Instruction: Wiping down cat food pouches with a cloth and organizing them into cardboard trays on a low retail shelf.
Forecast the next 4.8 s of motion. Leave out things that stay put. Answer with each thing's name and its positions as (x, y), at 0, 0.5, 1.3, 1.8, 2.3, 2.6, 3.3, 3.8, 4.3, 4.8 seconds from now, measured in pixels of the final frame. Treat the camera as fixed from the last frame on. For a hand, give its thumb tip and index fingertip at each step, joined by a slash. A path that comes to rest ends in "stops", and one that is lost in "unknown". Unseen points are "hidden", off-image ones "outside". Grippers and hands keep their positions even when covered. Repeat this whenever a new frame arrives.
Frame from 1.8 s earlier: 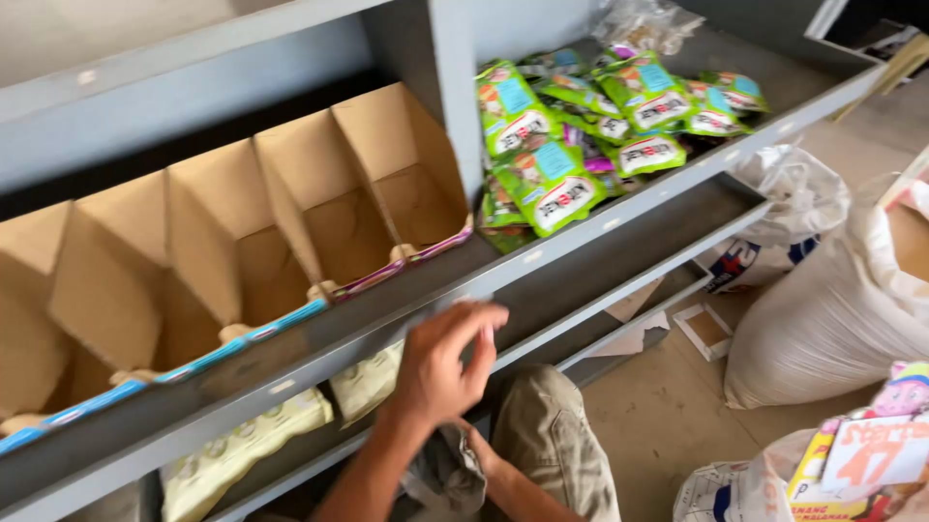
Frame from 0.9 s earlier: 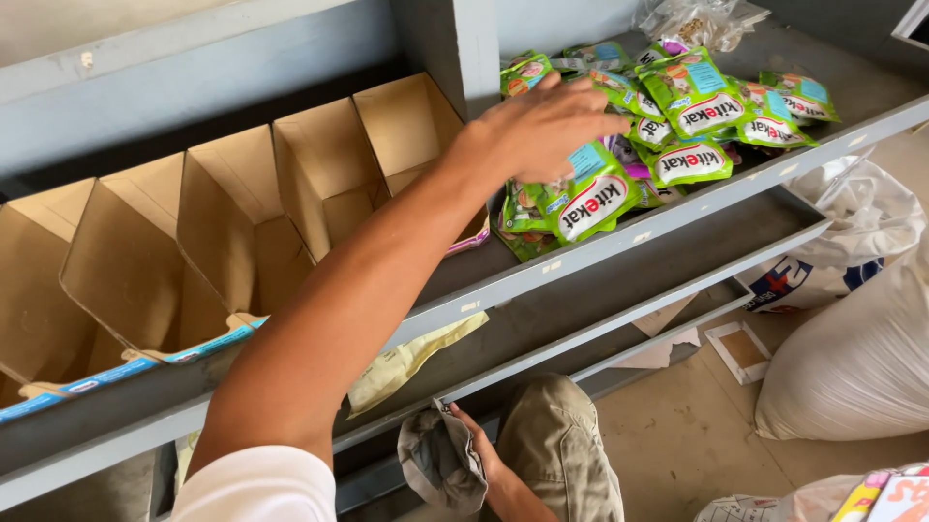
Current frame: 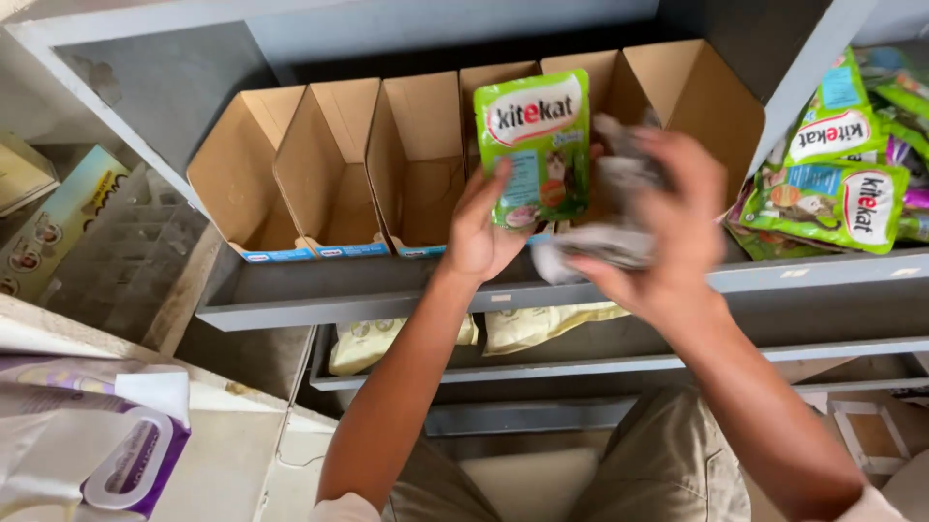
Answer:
green Kitekat cat food pouch: (533, 148) (519, 146) (499, 144) (546, 81) (531, 105) (523, 119) (530, 134) (471, 143) (509, 123) (504, 117)
grey and black striped cloth: (610, 203) (530, 162) (528, 170) (528, 169) (541, 180) (527, 199) (519, 214) (528, 189) (507, 206) (521, 199)
left hand: (496, 166)/(542, 136) (431, 173)/(520, 135) (425, 168)/(521, 137) (443, 142)/(530, 115) (495, 214)/(533, 167) (454, 213)/(512, 171) (440, 204)/(515, 170) (417, 195)/(517, 158) (437, 188)/(520, 173) (439, 187)/(518, 155)
right hand: (575, 265)/(617, 190) (495, 195)/(501, 122) (497, 198)/(528, 157) (505, 206)/(509, 144) (501, 232)/(514, 159) (496, 248)/(504, 178) (482, 252)/(495, 183) (502, 218)/(518, 141) (487, 236)/(486, 163) (493, 233)/(498, 158)

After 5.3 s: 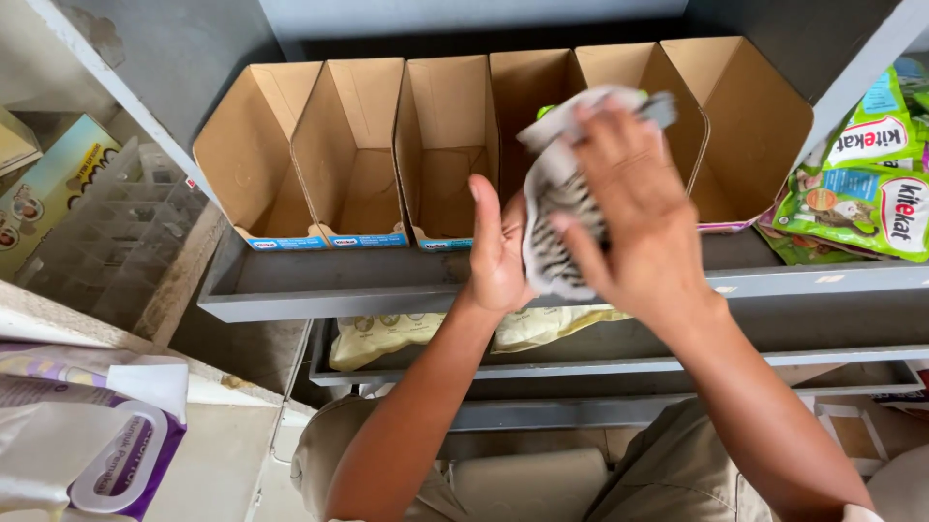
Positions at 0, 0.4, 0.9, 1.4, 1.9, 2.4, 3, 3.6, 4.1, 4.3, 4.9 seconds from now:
green Kitekat cat food pouch: (549, 115) (562, 133) (581, 103) (571, 130) (538, 147) (428, 119) (353, 200) (373, 236) (371, 226) (371, 234) (358, 244)
grey and black striped cloth: (581, 196) (596, 194) (564, 199) (555, 212) (582, 238) (715, 241) (708, 285) (524, 299) stops
left hand: (469, 185)/(567, 147) (481, 186)/(583, 154) (458, 187)/(559, 143) (463, 173)/(561, 157) (493, 157)/(556, 124) (422, 131)/(442, 102) (351, 168)/(359, 216) (372, 228)/(362, 266) (363, 221)/(364, 253) (363, 226)/(360, 257) (345, 234)/(337, 262)
right hand: (553, 218)/(568, 145) (563, 222)/(588, 138) (542, 223)/(554, 143) (516, 276)/(510, 195) (557, 268)/(571, 194) (708, 225)/(721, 165) (700, 257)/(697, 200) (500, 268)/(499, 228) (490, 272)/(500, 231) (491, 276)/(497, 231) (494, 274)/(497, 221)

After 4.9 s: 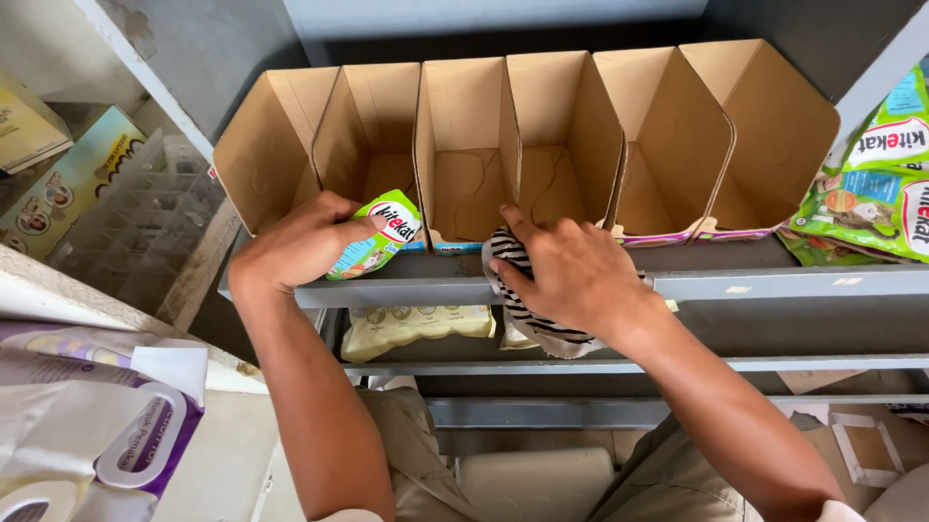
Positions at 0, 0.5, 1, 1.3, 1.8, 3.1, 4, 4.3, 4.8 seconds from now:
green Kitekat cat food pouch: (374, 235) (363, 232) (395, 226) (392, 224) (525, 169) (578, 176) (576, 174) (581, 169) (569, 162)
grey and black striped cloth: (534, 297) (693, 291) (731, 298) (727, 299) (735, 258) (635, 198) (623, 215) (621, 216) (610, 258)
left hand: (363, 225)/(354, 252) (355, 229)/(361, 248) (385, 219)/(381, 243) (385, 216)/(389, 231) (487, 168)/(531, 147) (493, 190)/(621, 171) (502, 182)/(615, 174) (502, 180)/(613, 164) (506, 151)/(570, 90)
right hand: (505, 266)/(510, 216) (686, 259)/(697, 243) (713, 262)/(718, 218) (709, 263)/(716, 220) (760, 230)/(826, 202) (582, 236)/(622, 150) (591, 240)/(628, 155) (594, 245)/(626, 159) (585, 296)/(597, 226)

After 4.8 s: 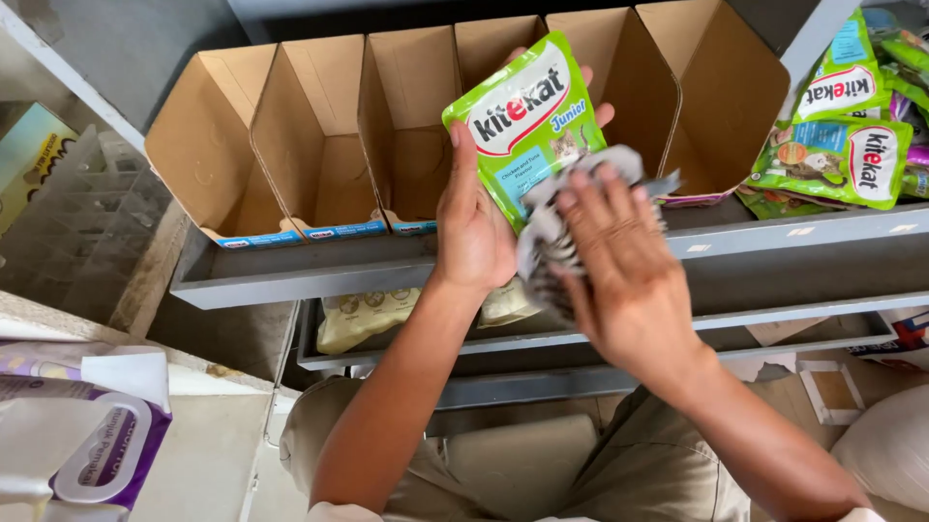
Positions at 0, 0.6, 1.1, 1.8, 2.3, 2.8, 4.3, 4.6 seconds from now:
green Kitekat cat food pouch: (528, 133) (533, 138) (539, 136) (532, 122) (526, 111) (503, 129) (538, 108) (564, 93)
grey and black striped cloth: (578, 232) (601, 214) (562, 255) (558, 192) (531, 206) (552, 184) (576, 178) (553, 198)
left hand: (460, 126)/(525, 57) (468, 126)/(535, 60) (469, 127)/(536, 63) (470, 157)/(585, 139) (394, 149)/(536, 117) (419, 142)/(555, 122) (487, 166)/(567, 107) (460, 158)/(573, 129)
right hand: (556, 273)/(562, 199) (575, 267)/(582, 189) (568, 287)/(554, 213) (538, 223)/(541, 149) (515, 262)/(513, 184) (525, 213)/(542, 119) (543, 234)/(573, 129) (527, 265)/(536, 143)

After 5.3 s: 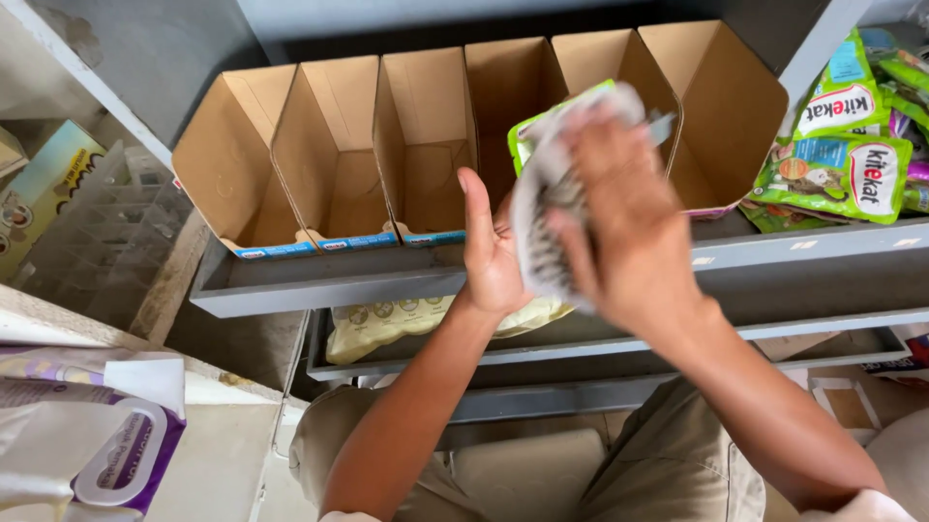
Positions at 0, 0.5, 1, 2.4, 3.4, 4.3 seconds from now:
green Kitekat cat food pouch: (540, 133) (541, 141) (570, 121) (545, 135) (517, 138) (529, 150)
grey and black striped cloth: (573, 200) (582, 206) (557, 216) (555, 245) (551, 266) (612, 230)
left hand: (461, 178)/(562, 147) (457, 178)/(563, 149) (468, 182)/(558, 160) (444, 169)/(560, 126) (468, 150)/(523, 101) (483, 150)/(560, 92)
right hand: (536, 226)/(555, 148) (560, 221)/(573, 147) (533, 240)/(537, 161) (535, 269)/(539, 198) (539, 295)/(540, 228) (584, 257)/(593, 191)

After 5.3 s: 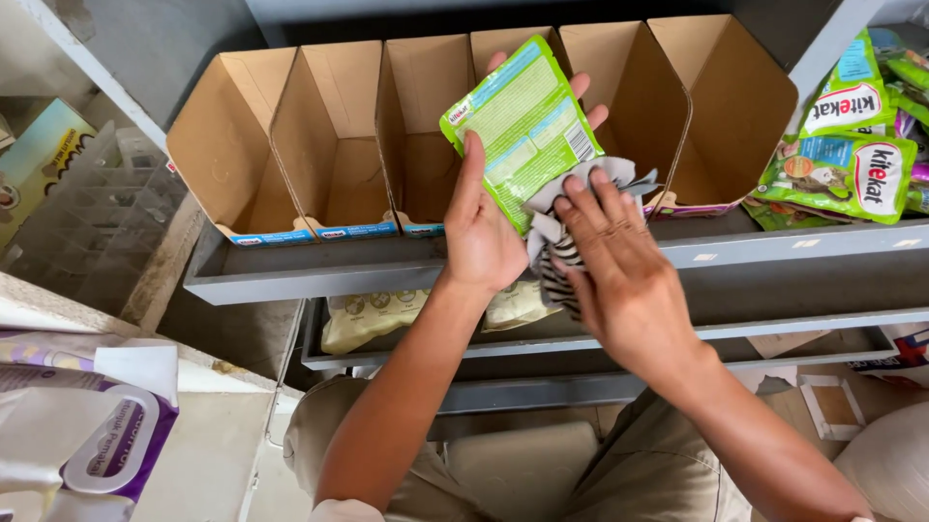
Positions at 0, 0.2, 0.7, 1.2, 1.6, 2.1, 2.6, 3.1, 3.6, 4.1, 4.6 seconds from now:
green Kitekat cat food pouch: (525, 133) (526, 129) (533, 133) (553, 128) (572, 120) (526, 135) (609, 103) (532, 105) (628, 95) (545, 110) (631, 84)
grey and black striped cloth: (578, 232) (577, 244) (558, 273) (570, 218) (555, 208) (568, 187) (545, 203) (556, 200) (565, 209) (570, 205) (561, 203)
left hand: (474, 128)/(511, 59) (473, 130)/(512, 56) (482, 132)/(526, 62) (461, 143)/(581, 98) (458, 160)/(567, 151) (437, 159)/(564, 143) (458, 159)/(557, 149) (422, 156)/(550, 140) (477, 159)/(595, 155) (446, 159)/(573, 151) (467, 154)/(586, 155)
right hand: (554, 271)/(559, 204) (563, 265)/(570, 198) (555, 294)/(552, 225) (561, 272)/(550, 222) (510, 260)/(504, 195) (536, 209)/(558, 125) (515, 237)/(522, 163) (525, 223)/(542, 144) (543, 226)/(554, 152) (546, 222)/(560, 148) (538, 228)/(548, 158)

